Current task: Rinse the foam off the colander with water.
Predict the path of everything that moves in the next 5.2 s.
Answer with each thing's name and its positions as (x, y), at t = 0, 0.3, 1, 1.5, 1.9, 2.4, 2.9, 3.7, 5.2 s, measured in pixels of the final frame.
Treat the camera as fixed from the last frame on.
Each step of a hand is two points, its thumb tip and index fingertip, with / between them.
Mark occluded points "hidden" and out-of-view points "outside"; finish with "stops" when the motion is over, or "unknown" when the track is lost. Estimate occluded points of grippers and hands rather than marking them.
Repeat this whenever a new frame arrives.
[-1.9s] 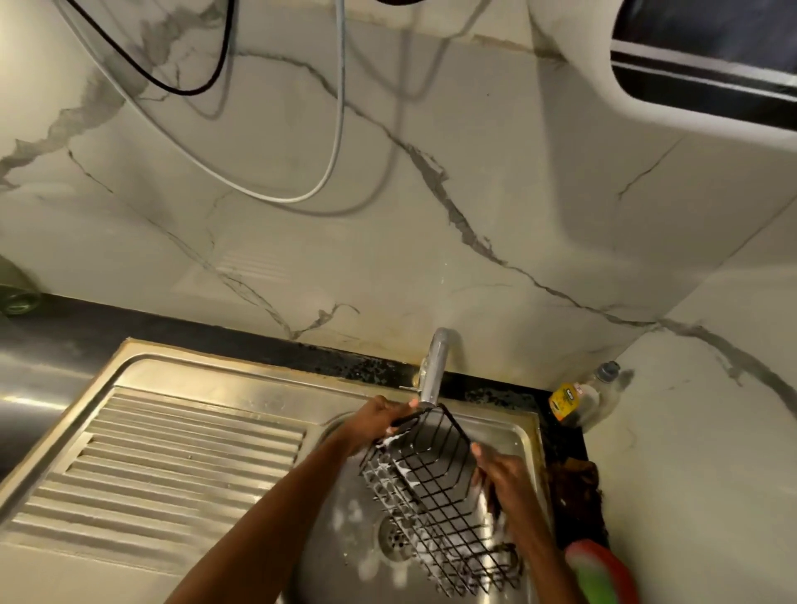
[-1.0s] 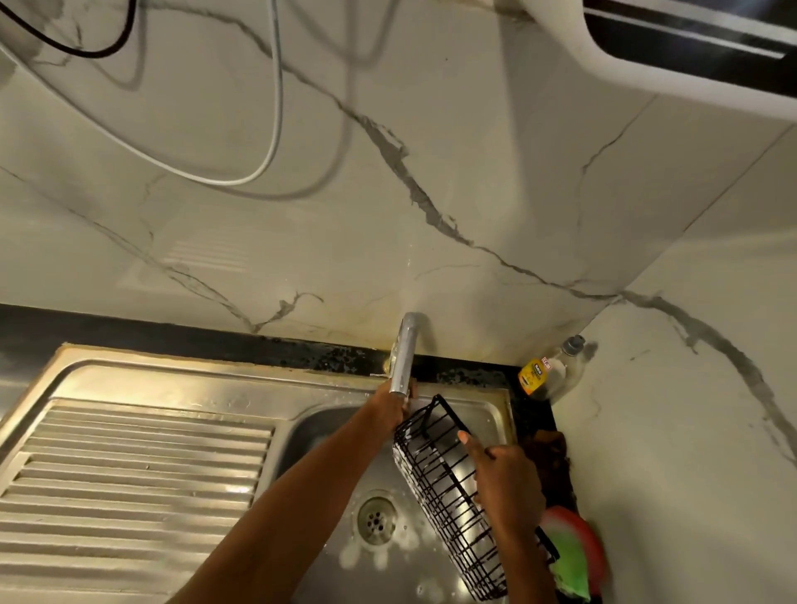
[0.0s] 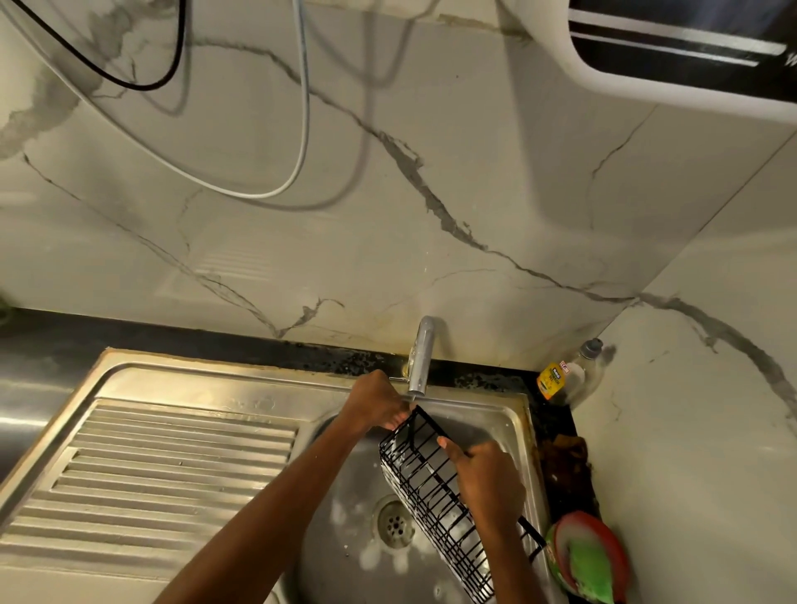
black wire basket colander: (448, 501) (450, 501) (461, 482) (465, 478) (468, 480) (476, 480) (444, 483) (452, 467) (448, 459)
left hand: (403, 407)/(398, 415) (415, 398)/(407, 409) (405, 401)/(423, 408) (394, 403)/(414, 415) (396, 395)/(416, 410) (424, 394)/(433, 400) (434, 399)/(432, 412) (448, 371)/(449, 394) (428, 399)/(435, 420)
right hand: (440, 434)/(462, 472) (443, 437)/(464, 472) (484, 416)/(489, 459) (476, 409)/(490, 451) (484, 412)/(498, 447) (486, 422)/(508, 475) (471, 415)/(480, 451) (497, 417)/(510, 439) (489, 426)/(511, 459)

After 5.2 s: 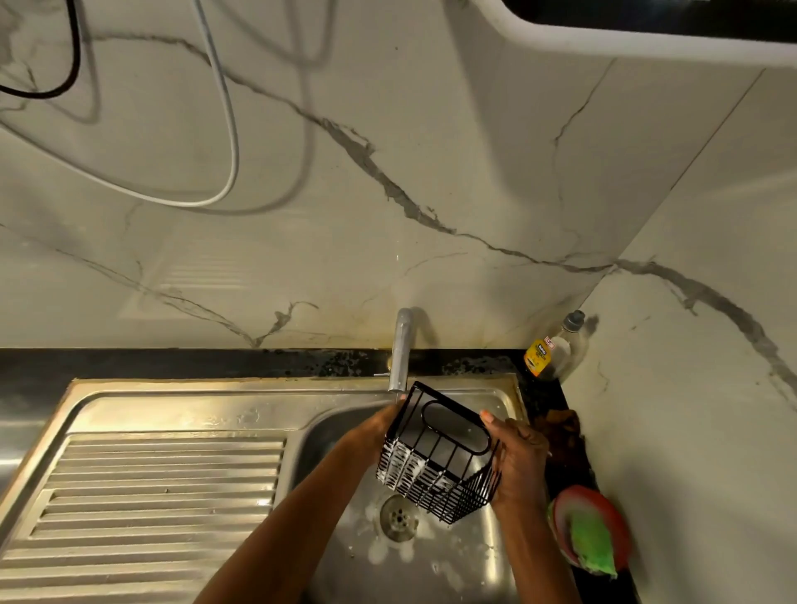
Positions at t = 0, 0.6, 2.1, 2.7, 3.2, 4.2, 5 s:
black wire basket colander: (438, 453) (426, 446) (446, 442) (461, 460) (457, 453) (429, 450) (423, 455)
left hand: (413, 393)/(423, 413) (407, 401)/(414, 420) (398, 398)/(409, 414) (387, 375)/(422, 397) (398, 392)/(409, 411) (420, 388)/(419, 401) (404, 376)/(427, 379)
right hand: (476, 415)/(501, 447) (458, 407)/(497, 439) (508, 397)/(504, 409) (493, 415)/(525, 440) (475, 407)/(508, 441) (438, 424)/(427, 426) (440, 412)/(426, 421)

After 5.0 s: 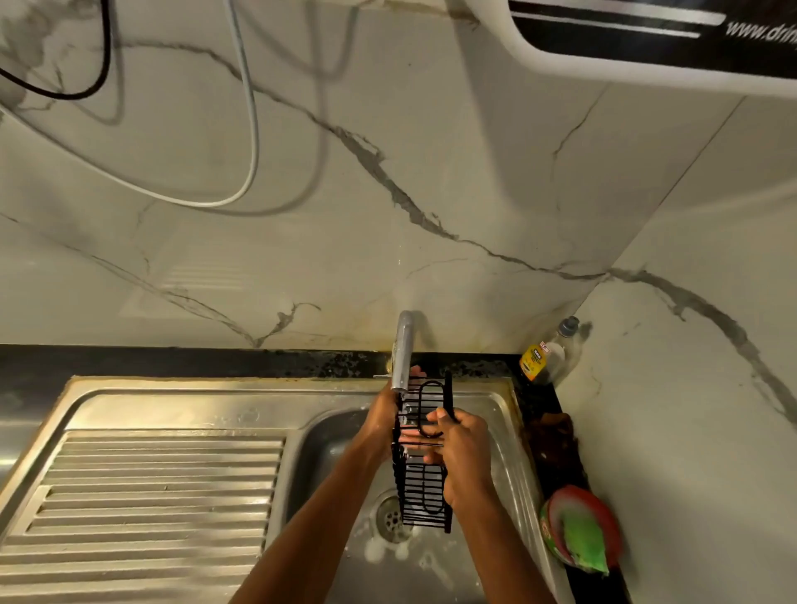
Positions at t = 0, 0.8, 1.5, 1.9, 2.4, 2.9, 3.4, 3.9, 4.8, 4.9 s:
black wire basket colander: (423, 453) (422, 476) (430, 469) (422, 451) (431, 461) (414, 454) (434, 443) (418, 445) (443, 435) (445, 435)
left hand: (405, 376)/(427, 379) (395, 404)/(420, 416) (388, 389)/(399, 392) (401, 391)/(415, 393) (403, 386)/(412, 385) (392, 381)/(409, 382) (405, 409)/(438, 420) (397, 397)/(428, 421) (397, 442)/(395, 420) (410, 428)/(403, 404)
right hand: (440, 411)/(427, 420) (444, 429)/(430, 434) (446, 430)/(434, 436) (442, 415)/(428, 420) (460, 427)/(447, 432) (434, 411)/(419, 415) (465, 407)/(450, 411) (436, 421)/(421, 429) (483, 410)/(469, 416) (483, 414)/(470, 420)

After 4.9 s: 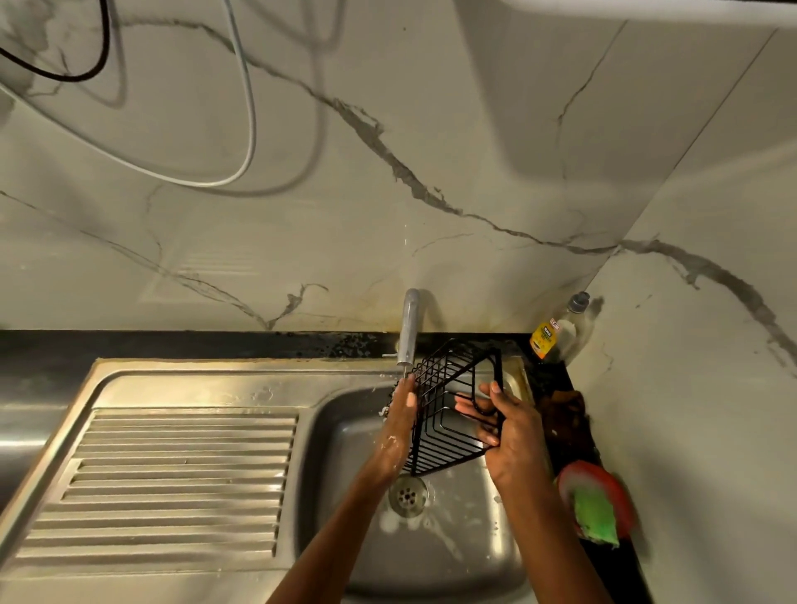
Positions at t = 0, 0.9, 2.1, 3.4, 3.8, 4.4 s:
black wire basket colander: (451, 408) (438, 418) (437, 416) (440, 423) (429, 420) (441, 429)
left hand: (416, 402)/(410, 381) (411, 411)/(416, 401) (387, 400)/(396, 396) (418, 385)/(412, 397) (408, 371)/(413, 371) (399, 351)/(403, 355)
right hand: (488, 387)/(475, 393) (473, 394)/(459, 398) (488, 404)/(479, 405) (482, 402)/(471, 411) (456, 394)/(444, 399) (470, 401)/(458, 405)

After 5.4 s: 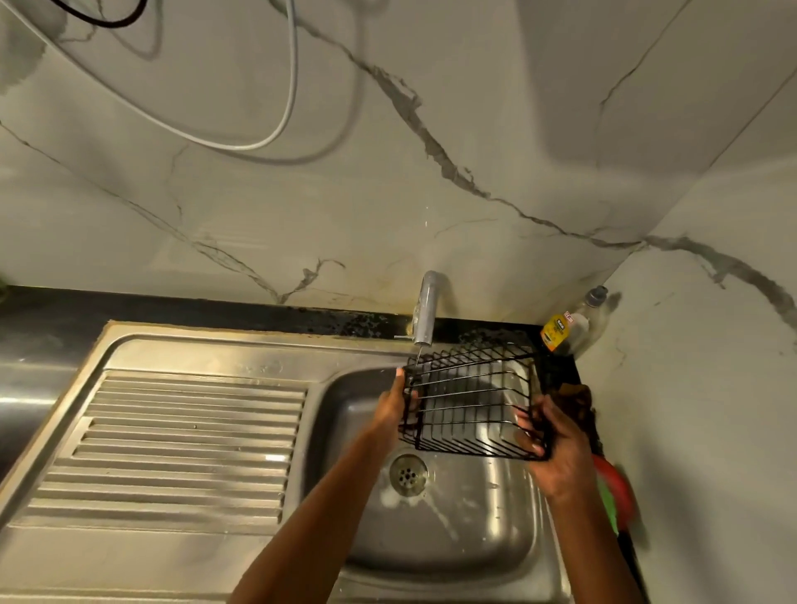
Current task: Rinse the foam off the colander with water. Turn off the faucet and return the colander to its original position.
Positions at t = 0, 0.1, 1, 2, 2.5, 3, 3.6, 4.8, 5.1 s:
black wire basket colander: (471, 403) (483, 403) (482, 412) (472, 403) (347, 408) (313, 426) (337, 426) (469, 412) (461, 399)
left hand: (404, 370)/(423, 394) (414, 355)/(433, 378) (451, 381)/(434, 378) (407, 348)/(427, 380) (260, 391)/(267, 429) (217, 414)/(227, 455) (254, 406)/(255, 445) (433, 371)/(430, 383) (439, 357)/(448, 370)
right hand: (540, 404)/(535, 401) (558, 413)/(554, 403) (558, 427)/(552, 422) (554, 412)/(546, 420) (412, 365)/(406, 364) (417, 348)/(424, 342) (411, 331)/(401, 336) (516, 393)/(512, 386) (497, 369)/(488, 362)

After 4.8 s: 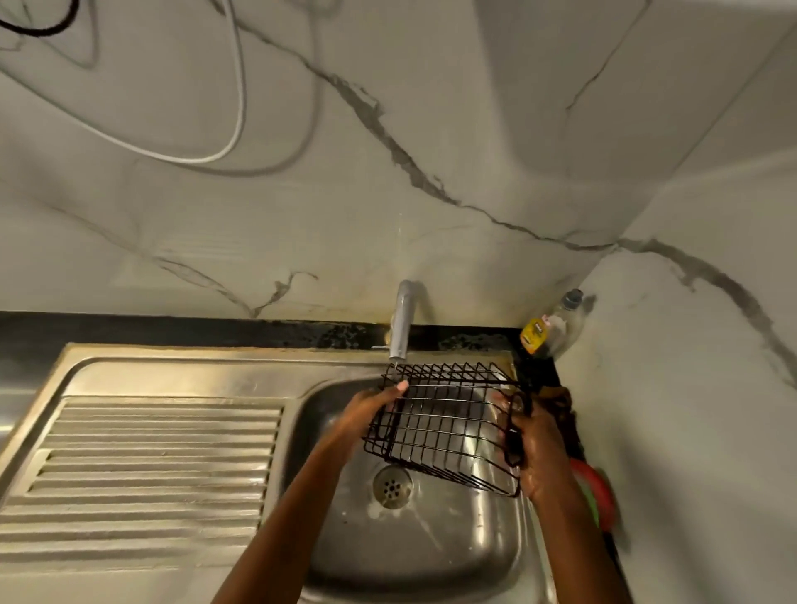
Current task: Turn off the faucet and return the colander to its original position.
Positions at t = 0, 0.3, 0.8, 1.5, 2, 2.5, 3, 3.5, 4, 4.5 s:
black wire basket colander: (448, 425) (440, 411) (417, 411) (452, 411) (492, 432) (403, 421) (458, 419) (449, 411) (441, 410) (410, 417)
left hand: (411, 384)/(409, 396) (417, 368)/(427, 381) (401, 360)/(428, 366) (390, 370)/(402, 388) (426, 367)/(436, 381) (330, 391)/(346, 416) (408, 367)/(406, 387) (396, 350)/(399, 384) (384, 364)/(393, 379) (369, 365)/(372, 388)
right hand: (495, 403)/(491, 396) (475, 379)/(466, 373) (443, 365)/(432, 366) (526, 386)/(519, 379) (580, 429)/(569, 433) (476, 399)/(469, 413) (534, 417)/(523, 419) (525, 420)/(528, 422) (509, 420)/(505, 423) (489, 405)/(471, 414)

